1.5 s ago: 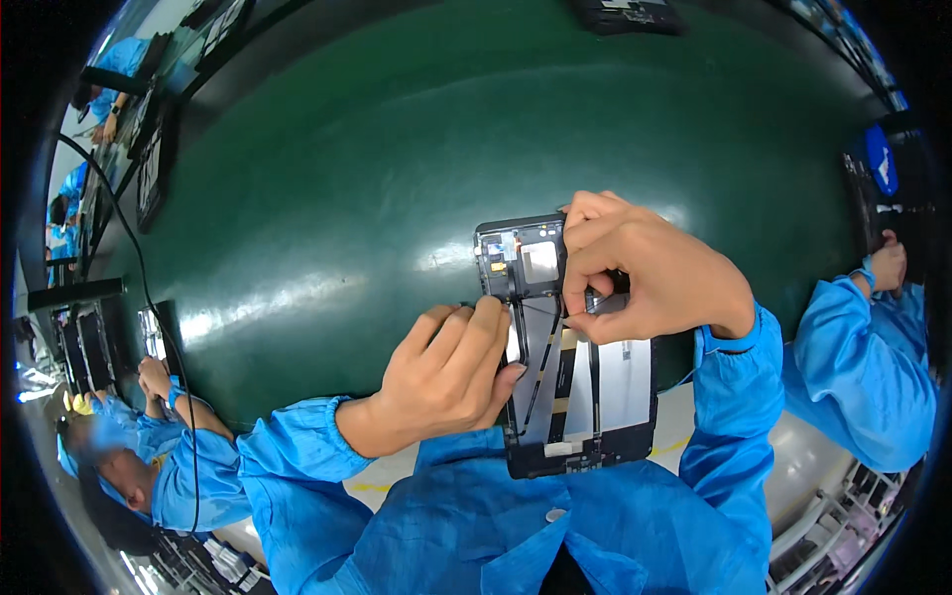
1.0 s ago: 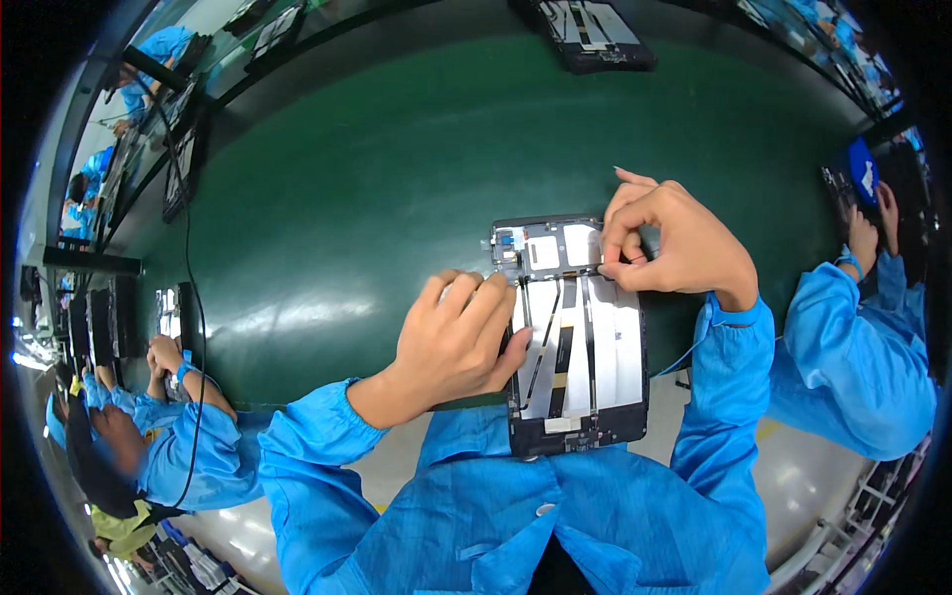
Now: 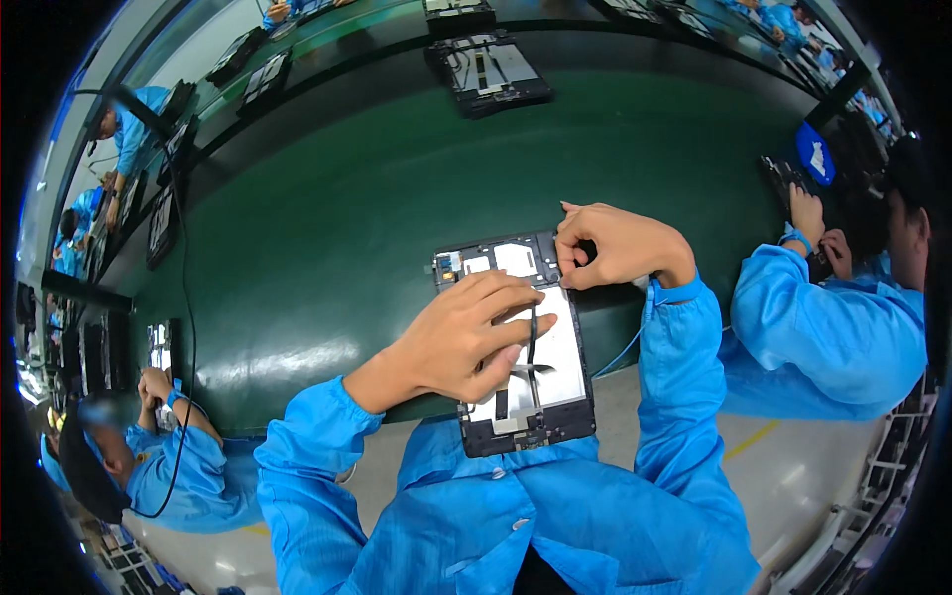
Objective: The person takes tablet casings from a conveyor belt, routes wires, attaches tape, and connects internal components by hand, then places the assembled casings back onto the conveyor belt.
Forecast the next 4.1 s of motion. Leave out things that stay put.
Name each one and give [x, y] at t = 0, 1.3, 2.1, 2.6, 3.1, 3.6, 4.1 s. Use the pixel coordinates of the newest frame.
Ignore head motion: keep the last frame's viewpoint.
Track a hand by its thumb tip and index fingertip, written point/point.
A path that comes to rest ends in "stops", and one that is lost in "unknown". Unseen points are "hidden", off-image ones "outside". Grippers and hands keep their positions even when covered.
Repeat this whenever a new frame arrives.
left hand: [507, 363]/[544, 333] [530, 355]/[526, 325] [529, 365]/[525, 337] [529, 367]/[529, 340] [530, 367]/[527, 339] [532, 365]/[531, 336] [530, 351]/[533, 328]
right hand: [571, 282]/[582, 274] [534, 270]/[539, 259] [546, 292]/[492, 256] [551, 294]/[490, 236] [551, 296]/[489, 249] [553, 286]/[497, 242] [555, 290]/[494, 235]

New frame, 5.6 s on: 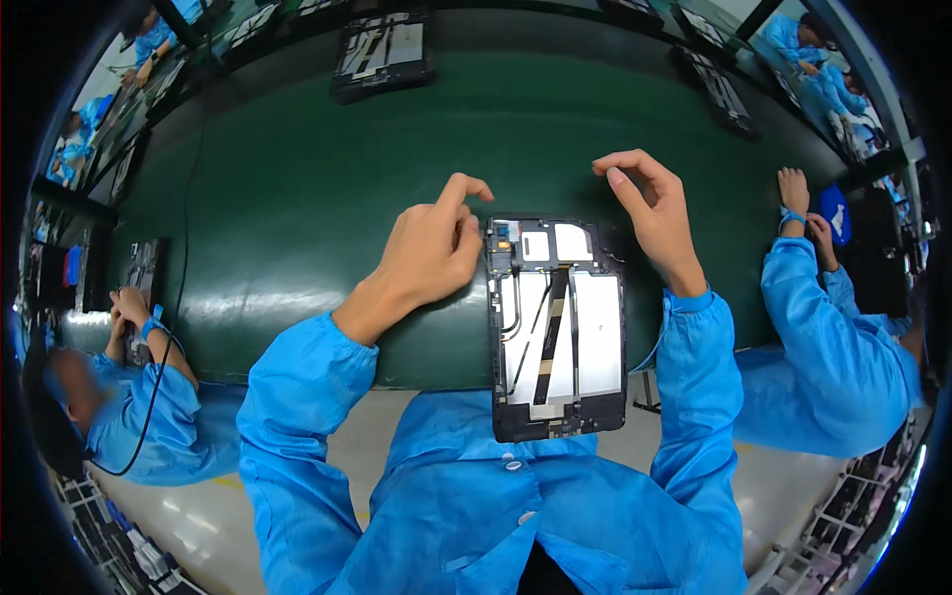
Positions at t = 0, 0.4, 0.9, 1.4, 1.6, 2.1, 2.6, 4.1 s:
thin gray wire with gold connectors: hidden hidden hidden hidden hidden [550, 330] [510, 340] [489, 301]
left hand: [475, 228]/[484, 197] [481, 234]/[481, 208] [494, 231]/[481, 203] [467, 235]/[466, 217] [479, 347]/[487, 339] [471, 414]/[482, 401] [475, 411]/[485, 397] [471, 405]/[479, 395]
right hand: [611, 175]/[599, 167] [611, 175]/[599, 171] [535, 328]/[518, 302] [547, 345]/[557, 344] [575, 330]/[585, 328] [543, 341]/[543, 331] [515, 335]/[522, 328] [500, 332]/[494, 295]

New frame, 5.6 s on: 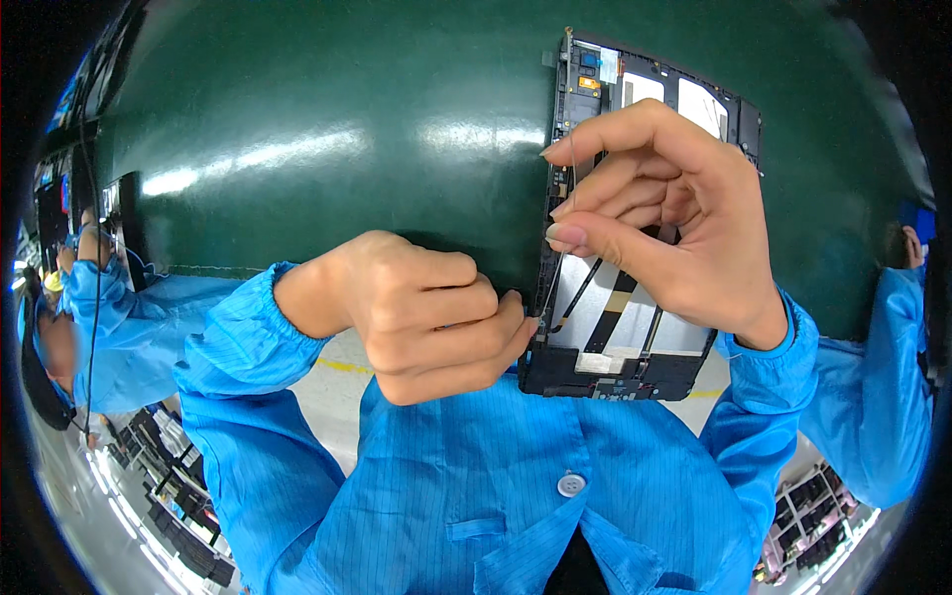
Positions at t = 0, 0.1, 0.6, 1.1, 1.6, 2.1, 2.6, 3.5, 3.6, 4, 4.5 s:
thin gray wire with gold connectors: [573, 193] [572, 192] [571, 194] [571, 193] [571, 199] [572, 201] [576, 201] [580, 196] [582, 198] [584, 210] [585, 211]
right hand: [564, 230]/[557, 154] [561, 229]/[557, 152] [563, 229]/[561, 144] [558, 225]/[563, 143] [564, 222]/[587, 163] [560, 227]/[586, 178] [569, 227]/[577, 183] [571, 222]/[580, 177] [573, 224]/[583, 179] [582, 240]/[578, 188] [575, 228]/[584, 189]

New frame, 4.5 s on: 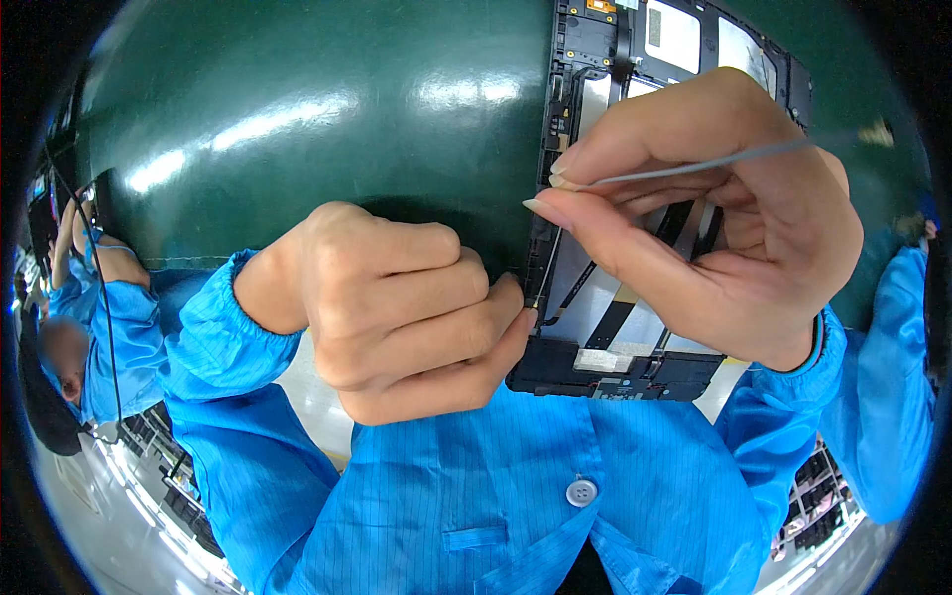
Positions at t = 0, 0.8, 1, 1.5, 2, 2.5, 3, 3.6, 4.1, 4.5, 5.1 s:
thin gray wire with gold connectors: [592, 184] [569, 191] [550, 188] [492, 193] [517, 151] [519, 127] [588, 171] [629, 166] [639, 128] [586, 108] [555, 112]
left hand: [492, 320]/[512, 311] [476, 322]/[499, 300] [471, 329]/[499, 304] [486, 325]/[495, 304] [469, 350]/[481, 287] [440, 318]/[482, 270] [448, 328]/[490, 272] [449, 337]/[495, 277] [481, 360]/[512, 275] [475, 354]/[489, 276] [497, 287]/[506, 232]
right hand: [579, 205]/[592, 159] [565, 208]/[572, 177] [558, 203]/[573, 189] [561, 178]/[571, 179] [541, 164]/[556, 141] [529, 137]/[549, 121] [595, 183]/[582, 98] [627, 192]/[595, 69] [617, 149]/[621, 33] [571, 131]/[577, 34] [572, 119]/[553, 45]

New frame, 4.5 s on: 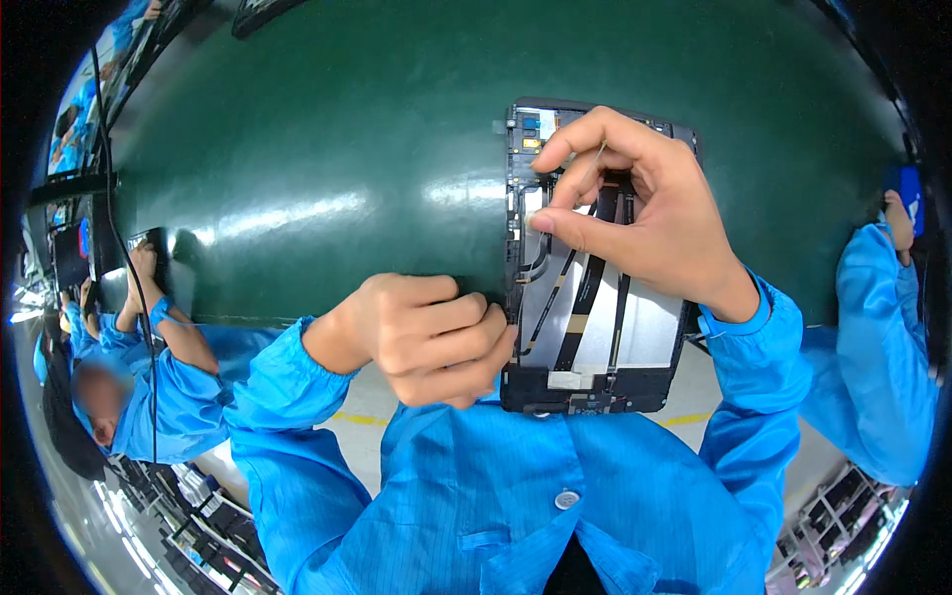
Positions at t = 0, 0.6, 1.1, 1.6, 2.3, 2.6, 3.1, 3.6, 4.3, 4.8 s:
left hand: [496, 386]/[504, 329] [509, 334]/[513, 297] [518, 343]/[520, 297] [521, 327]/[524, 302] [506, 288]/[522, 256] [509, 272]/[523, 231] [509, 290]/[526, 252] [509, 276]/[524, 235] [517, 248]/[533, 215] [524, 245]/[532, 199]
right hand: [546, 229]/[542, 169] [545, 221]/[530, 176] [551, 221]/[536, 172] [556, 225]/[544, 175] [549, 204]/[540, 151] [546, 180]/[537, 133] [548, 175]/[545, 149] [547, 179]/[548, 156] [566, 179]/[571, 173] [555, 155]/[545, 117]

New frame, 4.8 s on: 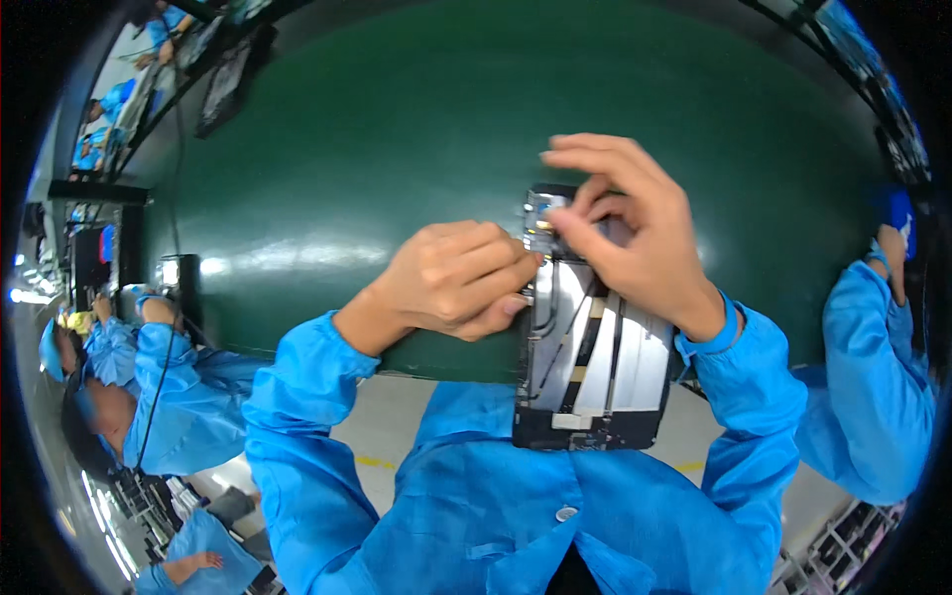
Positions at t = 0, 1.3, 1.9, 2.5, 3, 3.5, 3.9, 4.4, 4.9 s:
black tablet casing with silver interior: [598, 320] outside outside stops
black tablet casing with silver interior: [232, 79] [232, 79] [232, 79] [181, 83] [189, 91] [238, 191] [542, 289] [584, 302] [578, 294]
left hand: [524, 297]/[533, 257] [445, 49]/[455, 26] [267, 81]/[243, 80] [199, 118]/[193, 130] [196, 112]/[204, 115] [237, 251]/[243, 249] [525, 439]/[532, 385] [561, 320]/[581, 294] [500, 215]/[541, 151]
right hand: [552, 220]/[544, 188] [698, 114]/[694, 92] [710, 120]/[706, 107] [727, 136]/[722, 130] [706, 123]/[699, 114] [697, 125]/[690, 116] [692, 120]/[674, 106] [649, 148]/[630, 107] [636, 157]/[597, 111]

